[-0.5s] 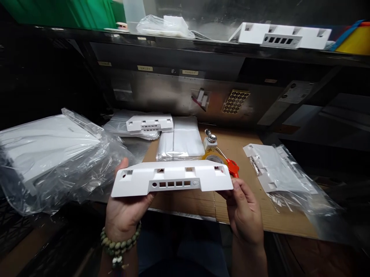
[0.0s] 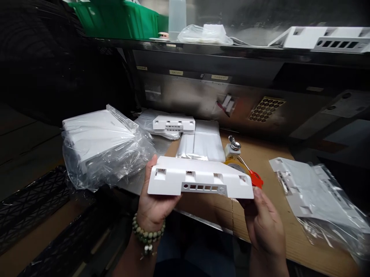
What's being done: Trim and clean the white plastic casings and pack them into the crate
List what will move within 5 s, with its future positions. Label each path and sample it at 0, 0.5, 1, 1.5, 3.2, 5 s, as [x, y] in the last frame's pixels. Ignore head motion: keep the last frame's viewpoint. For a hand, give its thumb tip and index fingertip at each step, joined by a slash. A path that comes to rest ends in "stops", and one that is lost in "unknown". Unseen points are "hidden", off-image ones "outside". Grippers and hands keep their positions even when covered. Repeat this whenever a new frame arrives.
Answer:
white plastic casing: [200, 178] [202, 168] [199, 171] [191, 189] [87, 265] hidden
red air blow gun: [256, 179] [256, 179] [256, 179] [256, 184] hidden [194, 274]
left hand: [155, 159]/[169, 156] [157, 164]/[173, 156] [146, 171]/[167, 154] [155, 177]/[164, 171] outside/[64, 271] unknown
right hand: [255, 188]/[246, 183] [263, 190]/[246, 184] [255, 196]/[245, 186] [252, 181]/[261, 181] unknown

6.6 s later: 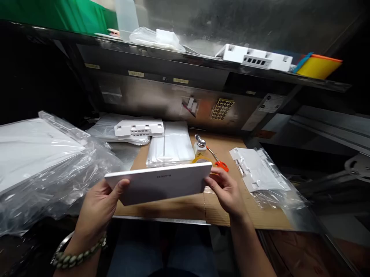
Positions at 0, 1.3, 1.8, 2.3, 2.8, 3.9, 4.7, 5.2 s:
white plastic casing: [161, 184] [141, 190] [149, 175] [153, 173] [151, 175] [136, 191] [150, 206] [153, 203]
small white wipe: hidden hidden [202, 141] [166, 169] [129, 219] [195, 178] [196, 164] [137, 171]
right hand: [205, 178]/[203, 172] [200, 166]/[203, 167] [205, 141]/[202, 141] [172, 173]/[168, 166] [137, 219]/[129, 216] [199, 182]/[195, 179] [201, 166]/[198, 163] [149, 174]/[141, 169]

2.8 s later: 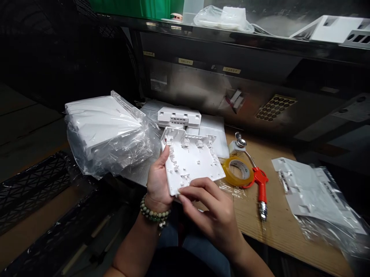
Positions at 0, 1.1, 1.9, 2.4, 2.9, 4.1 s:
white plastic casing: [192, 162] [174, 173] [187, 190] [189, 189] [193, 188] [277, 205]
small white wipe: [177, 195] [236, 178] [240, 164] [192, 155] [203, 154] hidden
left hand: [170, 147]/[189, 140] [138, 156]/[154, 145] [152, 167]/[172, 159] [181, 170]/[177, 157] [180, 169]/[176, 156] [210, 155]/[212, 151]
right hand: [183, 198]/[178, 193] [240, 183]/[235, 179] [246, 168]/[243, 163] [201, 161]/[197, 154] [210, 160]/[206, 154] [327, 232]/[297, 212]

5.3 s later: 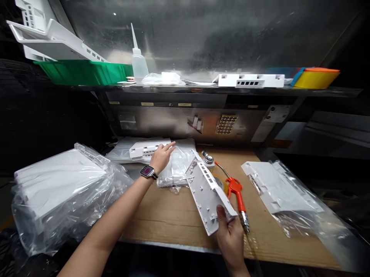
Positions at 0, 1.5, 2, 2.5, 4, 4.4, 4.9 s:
white plastic casing: [208, 192] [218, 207] [233, 208] [251, 214] [189, 186] outside [57, 179]
clear plastic bag: [180, 162] [198, 163] [208, 165] [220, 166] [195, 198] [8, 182] [65, 182]
left hand: [171, 154]/[179, 150] [188, 167]/[204, 152] [182, 181]/[207, 165] [188, 185]/[209, 169] [168, 219]/[162, 195] outside [48, 194]/[18, 181]
right hand: [220, 207]/[216, 202] [230, 219]/[224, 214] [254, 207]/[248, 205] [279, 218]/[275, 213] [222, 202]/[229, 184] [145, 194]/[140, 200] [170, 142]/[173, 141]

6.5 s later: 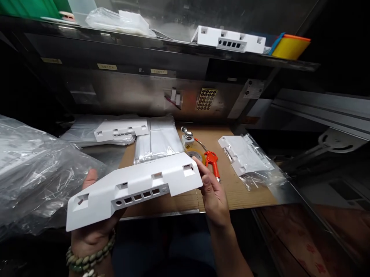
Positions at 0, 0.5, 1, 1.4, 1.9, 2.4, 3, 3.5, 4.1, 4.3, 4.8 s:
white plastic casing: [138, 189] [139, 185] [147, 183] [141, 173] [139, 179] [143, 180] [154, 186] [157, 201] [162, 179] [160, 178] [130, 184]
right hand: [203, 177]/[195, 160] [202, 173]/[194, 159] [202, 172]/[194, 161] [203, 175]/[200, 166] [203, 179]/[205, 170] [204, 181]/[204, 173] [202, 174]/[201, 164] [207, 174]/[207, 169] [208, 177]/[209, 175] [213, 179]/[213, 177] [192, 159]/[192, 158]

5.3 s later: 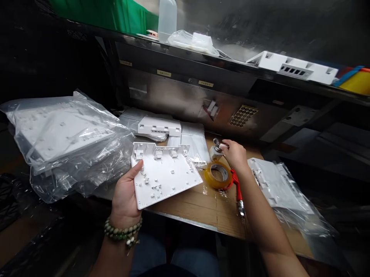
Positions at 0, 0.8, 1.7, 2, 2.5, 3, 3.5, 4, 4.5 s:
white plastic casing: [166, 174] [177, 168] [173, 167] [157, 173] [159, 178] [164, 198] [165, 199] [179, 192] [189, 194]
small white wipe: [223, 146] [157, 202] [184, 192] [214, 183] [209, 188] [219, 161] [227, 163] [198, 166] [199, 164]
left hand: [145, 163]/[157, 155] [161, 157]/[169, 149] [145, 158]/[158, 150] [124, 163]/[144, 154] [123, 166]/[145, 157] [133, 180]/[136, 164] [134, 183]/[140, 167] [173, 180]/[164, 159] [190, 181]/[183, 161]
right hand: [224, 146]/[221, 144] [163, 208]/[159, 204] [191, 196]/[189, 191] [219, 185]/[218, 182] [214, 189]/[211, 186] [223, 164]/[220, 160] [230, 165]/[228, 162] [204, 172]/[202, 166] [204, 170]/[202, 166]

